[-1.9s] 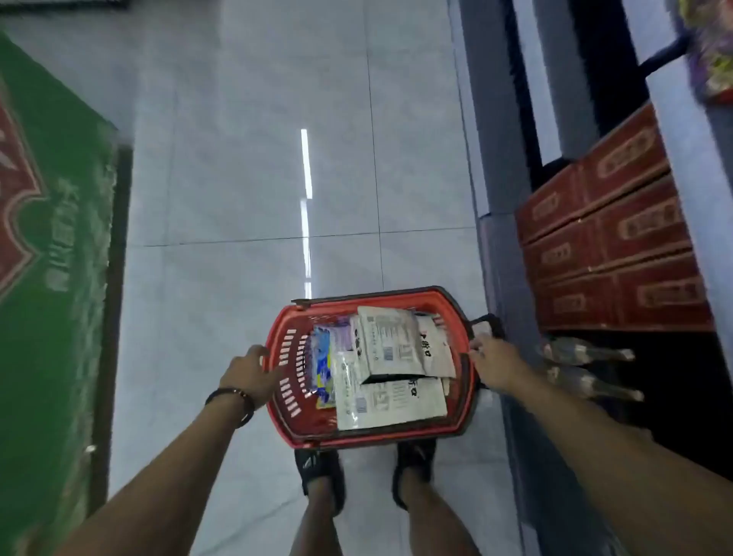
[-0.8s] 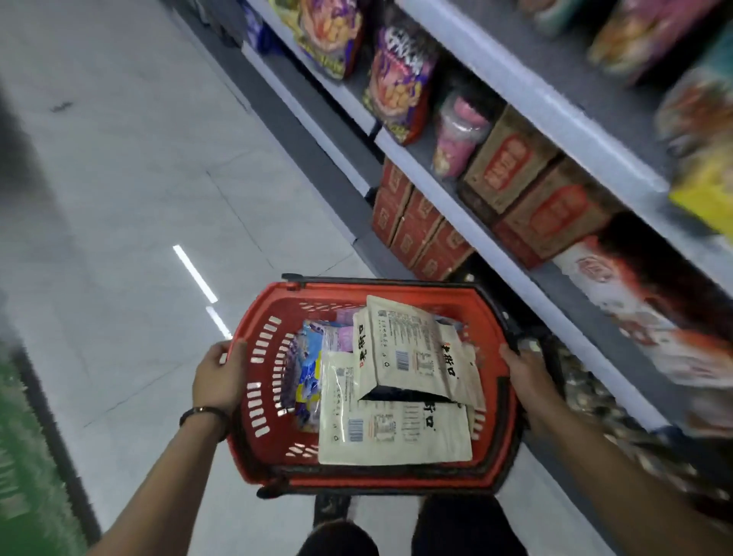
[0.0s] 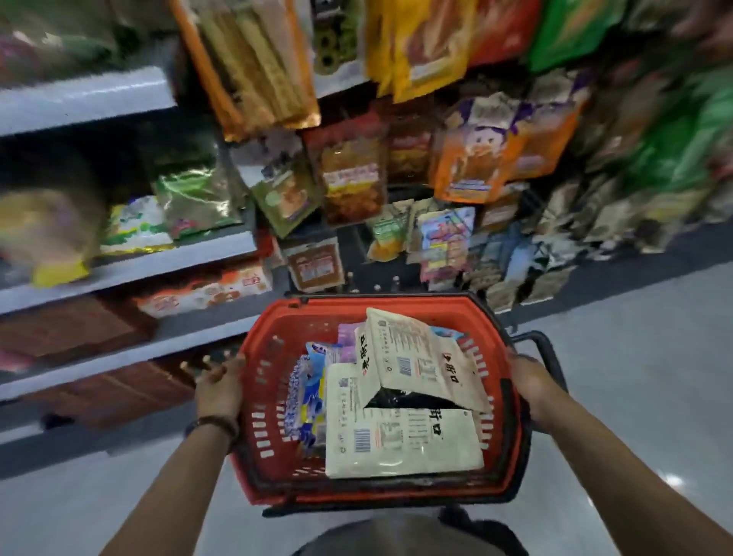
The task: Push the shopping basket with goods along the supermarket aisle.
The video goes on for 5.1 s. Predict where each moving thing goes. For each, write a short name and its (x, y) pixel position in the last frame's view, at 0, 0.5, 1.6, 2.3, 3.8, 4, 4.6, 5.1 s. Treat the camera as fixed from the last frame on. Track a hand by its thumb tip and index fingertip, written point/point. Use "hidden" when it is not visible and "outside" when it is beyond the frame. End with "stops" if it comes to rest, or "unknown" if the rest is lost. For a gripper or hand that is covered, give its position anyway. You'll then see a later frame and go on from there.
red shopping basket: (381, 401) (610, 374) outside outside outside outside outside outside
white snack bag: (420, 362) (700, 354) outside outside outside outside outside outside
white snack bag: (401, 433) (663, 397) outside outside outside outside outside outside
left hand: (240, 354)/(246, 372) (534, 262)/(531, 275) outside outside outside outside outside outside
right hand: (502, 351)/(490, 369) outside outside outside outside outside outside outside

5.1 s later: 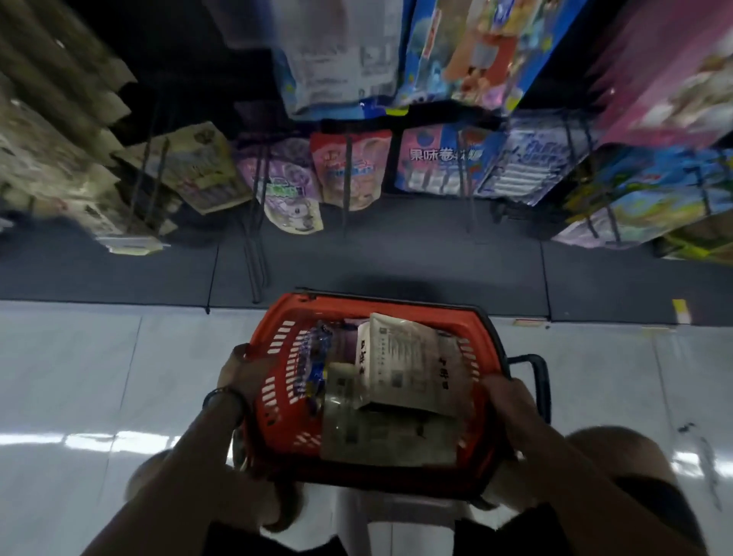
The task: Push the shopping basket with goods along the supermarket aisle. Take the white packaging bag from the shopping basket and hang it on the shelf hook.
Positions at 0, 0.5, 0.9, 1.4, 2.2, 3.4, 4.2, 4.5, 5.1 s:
red shopping basket: (376, 393) (375, 376) (376, 382) stops
white snack bag: (412, 367) (420, 372) (430, 387) (424, 354) (421, 369) (370, 144) outside outside outside
left hand: (278, 357)/(257, 352) (320, 371)/(308, 362) (385, 410)/(378, 406) (409, 347)/(366, 347) (399, 428)/(391, 413) unknown
right hand: (471, 381)/(488, 394) (483, 375)/(488, 381) (460, 421)/(461, 426) (427, 382)/(432, 384) (468, 379)/(457, 377) unknown

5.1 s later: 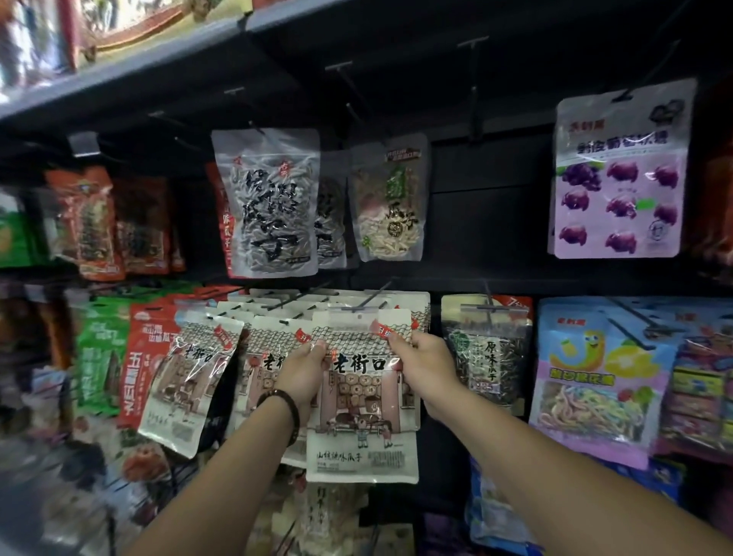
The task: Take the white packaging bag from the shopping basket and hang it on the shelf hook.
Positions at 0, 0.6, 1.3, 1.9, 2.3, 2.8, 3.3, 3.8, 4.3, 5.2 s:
white snack bag: (363, 395) (358, 401) (367, 397) (375, 379) (367, 365) stops
left hand: (320, 339)/(331, 355) (317, 341)/(324, 362) (329, 340)/(331, 357) (398, 387)/(369, 356) (420, 494)/(415, 460) outside outside outside outside outside
right hand: (391, 333)/(406, 358) (389, 333)/(403, 355) (396, 336)/(407, 355) (403, 331)/(409, 357) (440, 447)/(440, 440) outside outside outside outside outside

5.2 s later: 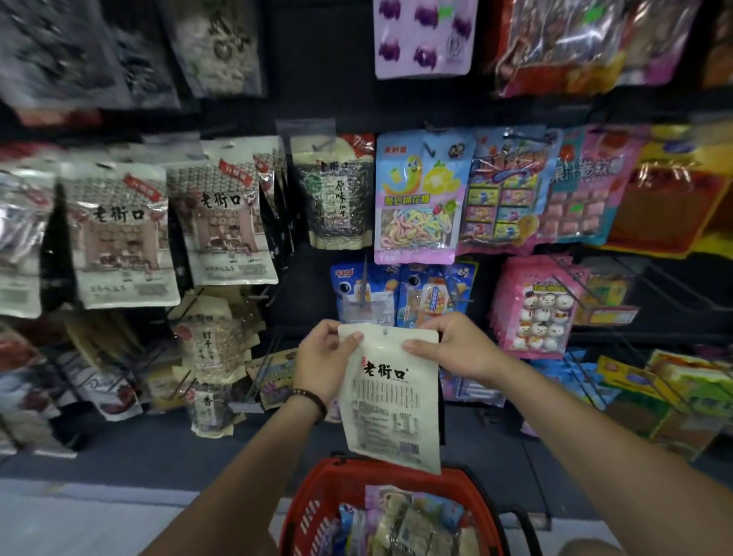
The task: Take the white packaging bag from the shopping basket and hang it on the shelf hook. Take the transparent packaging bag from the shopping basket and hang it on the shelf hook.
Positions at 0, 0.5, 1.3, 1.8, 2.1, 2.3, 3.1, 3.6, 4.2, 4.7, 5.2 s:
white snack bag: (392, 395) (369, 358) (252, 297) (219, 242) (219, 241) (219, 241) (211, 236) stops
transparent sunflower seed bag: (421, 531) (421, 531) (421, 531) (421, 531) (421, 531) (421, 531) (421, 531) (421, 531) (424, 520) (430, 495) (427, 427)
left hand: (358, 336)/(348, 337) (362, 328)/(356, 310) (196, 222)/(207, 254) (144, 155)/(140, 174) (151, 163)/(154, 171) (159, 163)/(167, 179) (305, 357)/(298, 338) outside/(375, 539) (406, 514)/(399, 520) (400, 525)/(375, 515) (401, 425)/(357, 400)
right hand: (405, 345)/(407, 350) (351, 298)/(357, 303) (271, 231)/(284, 253) (231, 171)/(243, 202) (229, 169)/(241, 200) (231, 168)/(238, 195) (354, 379)/(358, 382) (433, 551)/(435, 540) (439, 551)/outside (439, 508)/(439, 529) (435, 428)/(443, 419)

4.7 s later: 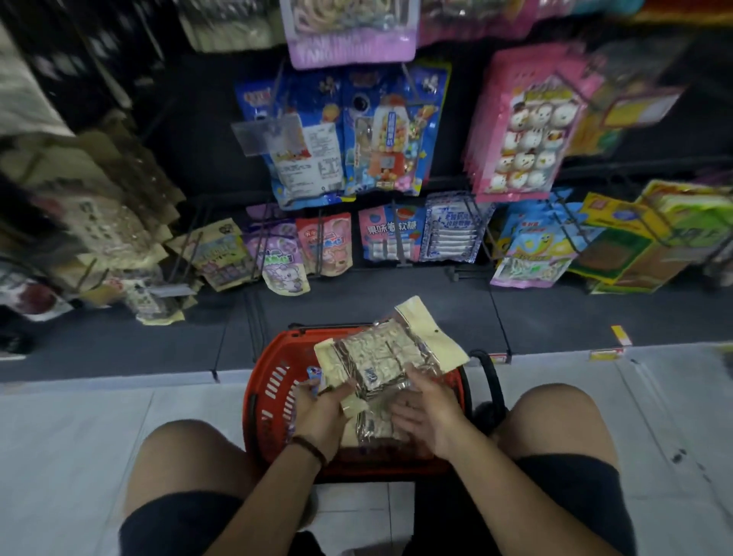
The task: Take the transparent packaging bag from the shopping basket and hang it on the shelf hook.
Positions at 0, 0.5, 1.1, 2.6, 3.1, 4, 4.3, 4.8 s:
transparent sunflower seed bag: (389, 355) (372, 287) (257, 151) outside outside outside outside outside
left hand: (357, 387)/(331, 380) (336, 288)/(283, 264) (332, 222)/(283, 170) outside outside outside (244, 155)/(230, 123) (355, 438)/(339, 438)
right hand: (398, 366)/(400, 383) (383, 286)/(399, 277) (281, 199)/(279, 171) outside outside outside (286, 136)/(277, 94) (394, 415)/(392, 409)

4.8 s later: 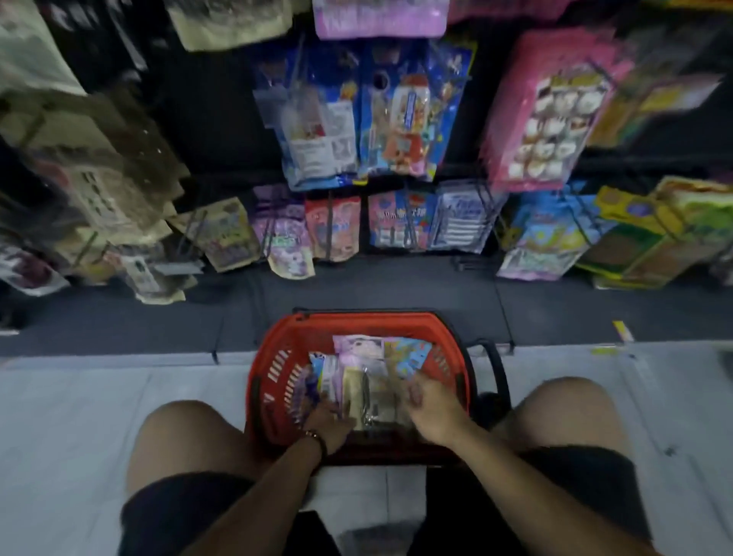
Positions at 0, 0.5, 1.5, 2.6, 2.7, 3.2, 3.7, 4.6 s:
transparent sunflower seed bag: (378, 401) (389, 392) (381, 374) (380, 187) (374, 162) (256, 96) outside outside
left hand: (361, 423)/(344, 423) (385, 399)/(362, 404) (366, 384)/(364, 389) (353, 233)/(309, 179) (354, 226)/(305, 144) (278, 103)/(236, 66) outside outside
right hand: (402, 402)/(400, 396) (416, 414)/(416, 413) (408, 408)/(408, 403) (374, 195)/(391, 222) (368, 170)/(385, 194) (291, 79)/outside (221, 1)/outside outside

